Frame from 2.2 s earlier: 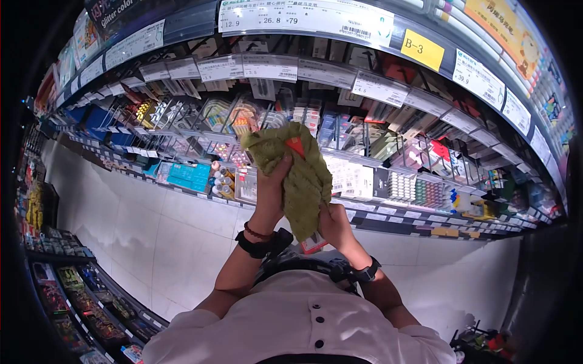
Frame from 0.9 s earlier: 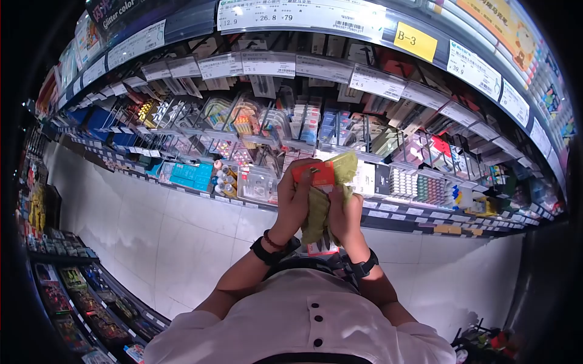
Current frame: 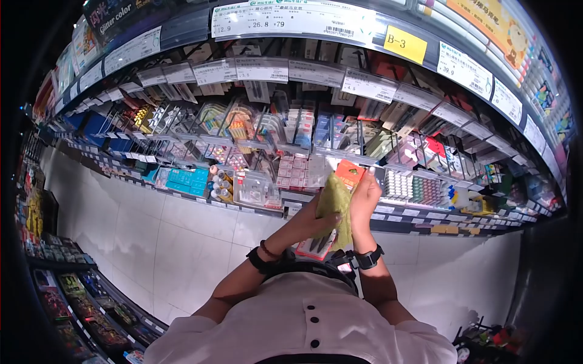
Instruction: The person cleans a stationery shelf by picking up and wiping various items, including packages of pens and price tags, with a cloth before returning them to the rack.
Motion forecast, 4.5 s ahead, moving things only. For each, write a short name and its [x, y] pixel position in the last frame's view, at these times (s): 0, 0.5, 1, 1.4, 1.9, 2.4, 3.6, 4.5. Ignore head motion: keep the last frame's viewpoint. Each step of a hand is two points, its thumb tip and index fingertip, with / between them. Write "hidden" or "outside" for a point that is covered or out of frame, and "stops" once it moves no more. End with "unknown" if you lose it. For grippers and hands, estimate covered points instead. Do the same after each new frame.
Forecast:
green cleaning cloth: [335, 207] [310, 173] [318, 164] [321, 180] [311, 203] [245, 197] [210, 227] [272, 195]
orange and white pen package: [335, 202] [316, 160] [326, 148] [337, 155] [384, 153] [378, 138] [369, 109] [369, 109]
orange and white pen package: hidden hidden hidden hidden hidden hidden [349, 182] [373, 224]
left hand: [336, 213]/[335, 191] [294, 180]/[305, 187] [306, 182]/[304, 174] [305, 191]/[305, 183] [290, 201]/[291, 197] [223, 194]/[230, 186] [201, 245]/[195, 233] [274, 203]/[273, 188]
right hand: [370, 170]/[352, 176] [326, 186]/[324, 177] [336, 184]/[331, 174] [369, 177]/[354, 175] [407, 140]/[401, 144] [403, 111]/[398, 120] [351, 192]/[350, 194] [402, 242]/[406, 243]

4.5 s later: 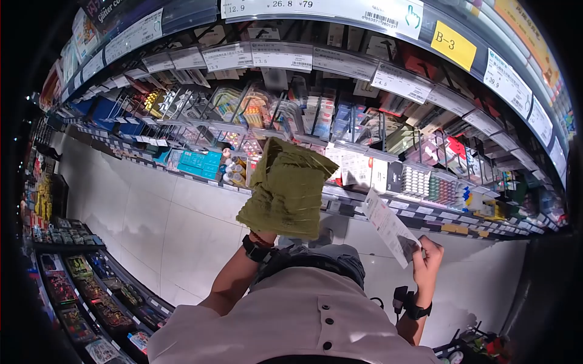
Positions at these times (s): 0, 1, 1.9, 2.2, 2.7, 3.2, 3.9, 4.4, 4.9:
green cleaning cloth: [287, 189] [319, 189] [345, 232] [345, 209] [320, 183] [303, 177] [336, 166] [336, 190] [337, 194]
orange and white pen package: [390, 227] [324, 217] [348, 203] [354, 195] [321, 181] [305, 175] [328, 140] [338, 167] [336, 170]
left hand: [289, 198]/[289, 182] [308, 188]/[317, 168] [355, 236]/[359, 219] [350, 209]/[352, 189] [323, 183]/[319, 161] [268, 144]/[282, 133] [311, 178]/[320, 183] [316, 176]/[321, 177] [318, 179]/[320, 184]
right hand: [417, 249]/[421, 251] [325, 245]/[320, 236] [365, 180]/[374, 198] [392, 172]/[376, 170] [331, 207]/[327, 189] [340, 196]/[336, 199] [359, 189]/[348, 196] [356, 196]/[347, 196] [347, 199]/[343, 201]

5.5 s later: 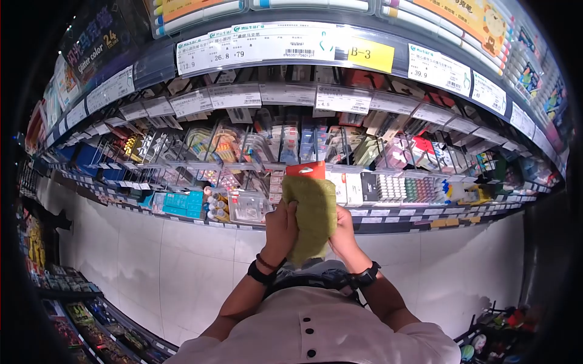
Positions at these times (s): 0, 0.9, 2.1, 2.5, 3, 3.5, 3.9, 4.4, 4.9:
green cleaning cloth: [312, 214] [211, 235] [200, 255] [231, 251] [253, 230] [300, 212] [313, 218] [313, 218] [307, 214]
orange and white pen package: [307, 191] [372, 148] [358, 121] stops
white-backed pen package: hidden hidden [341, 186] [341, 186] [356, 189] [378, 212] [366, 201] [370, 205] [371, 211]
left hand: [291, 202]/[293, 202] [181, 225]/[192, 220] [172, 255]/[173, 242] [216, 252]/[219, 241] [232, 233]/[241, 219] [283, 214]/[296, 204] [292, 213]/[307, 205] [291, 213]/[306, 205] [288, 207]/[304, 200]
right hand: [321, 212]/[316, 205] [383, 141]/[378, 139] [345, 197]/[348, 198] [340, 193]/[340, 196] [366, 194]/[365, 196] [399, 229]/[399, 234] [402, 226]/[401, 231] [403, 231]/[402, 235] [407, 238]/[406, 242]

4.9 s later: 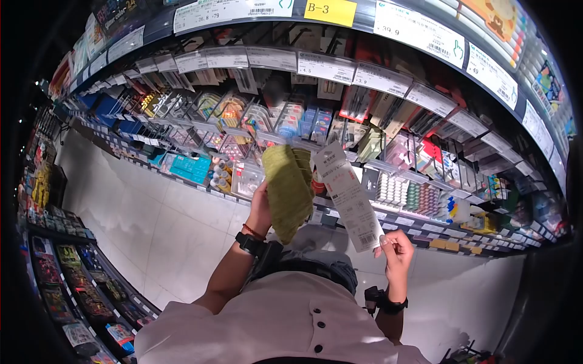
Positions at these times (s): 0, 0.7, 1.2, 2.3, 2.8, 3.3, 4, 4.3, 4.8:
green cleaning cloth: [288, 189] [291, 183] [224, 263] [203, 331] [227, 339] [256, 348] [297, 336] [276, 342] [304, 282]
white-backed pen package: [348, 197] [297, 233] [228, 277] [189, 341] [217, 362] outside outside outside [297, 295]
left hand: [270, 178]/[288, 175] [262, 189]/[281, 185] [215, 239]/[238, 232] [185, 312]/[192, 295] [216, 333]/[218, 324] [227, 338]/[238, 333] [280, 353]/[276, 331] [273, 350]/[271, 326] [291, 293]/[285, 275]
right hand: [384, 238]/[382, 242] [344, 266]/[343, 266] [299, 301]/[299, 305] [234, 358]/[236, 355] [241, 348]/[244, 342] [270, 346]/[269, 338] [329, 329]/[342, 321] [291, 336]/[306, 332] [342, 242]/[336, 249]

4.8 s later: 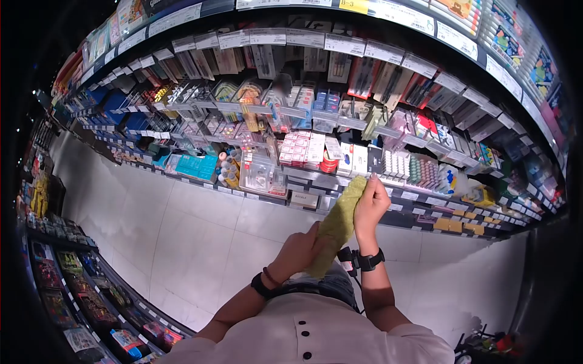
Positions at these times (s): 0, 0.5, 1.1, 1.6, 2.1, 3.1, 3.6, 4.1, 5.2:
green cleaning cloth: [338, 226] [339, 133] [308, 132] [303, 133] [268, 144] [213, 116] [226, 149] [217, 187] [265, 153]
white-backed pen package: [343, 218] [338, 143] [312, 141] [324, 132] [385, 101] [363, 80] stops
orange and white pen package: hidden hidden hidden [315, 90] [315, 90] [315, 90] [315, 90] [314, 108] [217, 56]
left hand: [326, 240]/[317, 226] [330, 163]/[318, 142] [303, 133]/[314, 138] [301, 156]/[299, 137] [250, 151]/[261, 143] [114, 157]/[152, 111] [212, 168]/[225, 159] [210, 178]/[217, 171] [270, 145]/[277, 135]
right hand: [369, 177]/[364, 188] [348, 147]/[344, 156] [323, 148]/[320, 136] [302, 148]/[311, 138] [368, 107]/[382, 100] [351, 80]/[373, 82] [332, 151]/[336, 146] [333, 155]/[336, 146] [310, 162]/[297, 168]

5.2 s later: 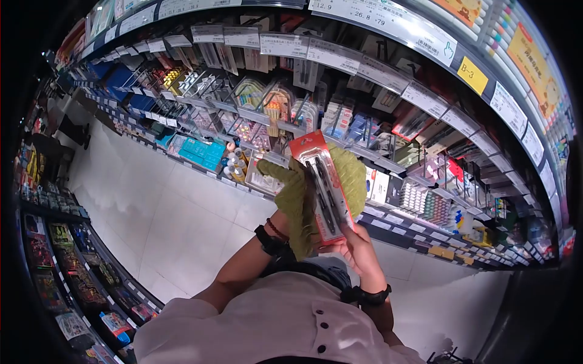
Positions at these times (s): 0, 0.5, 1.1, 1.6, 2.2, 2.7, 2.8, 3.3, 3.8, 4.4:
green cleaning cloth: [299, 198] [312, 196] [306, 192] [295, 195] [346, 186] [334, 225] [342, 216] [343, 230] [345, 205] [333, 228]
orange and white pen package: [324, 189] [384, 179] [351, 162] [334, 177] [460, 182] [484, 228] [495, 241] [486, 238] [469, 224] [457, 216]
left hand: [307, 191]/[315, 176] [321, 195]/[328, 180] [302, 173]/[310, 163] [285, 173]/[290, 162] [335, 221]/[332, 197] [335, 247]/[342, 234] [336, 249]/[340, 236] [334, 245]/[342, 246] [325, 236]/[335, 225] [331, 251]/[328, 249]
right hand: [351, 225]/[334, 224] [352, 197]/[337, 189] [320, 208]/[316, 197] [321, 210]/[317, 207] [361, 192]/[364, 177] [395, 190]/[377, 189] [409, 190]/[391, 187] [406, 196]/[380, 190] [397, 189]/[377, 176] [398, 179]/[382, 194]

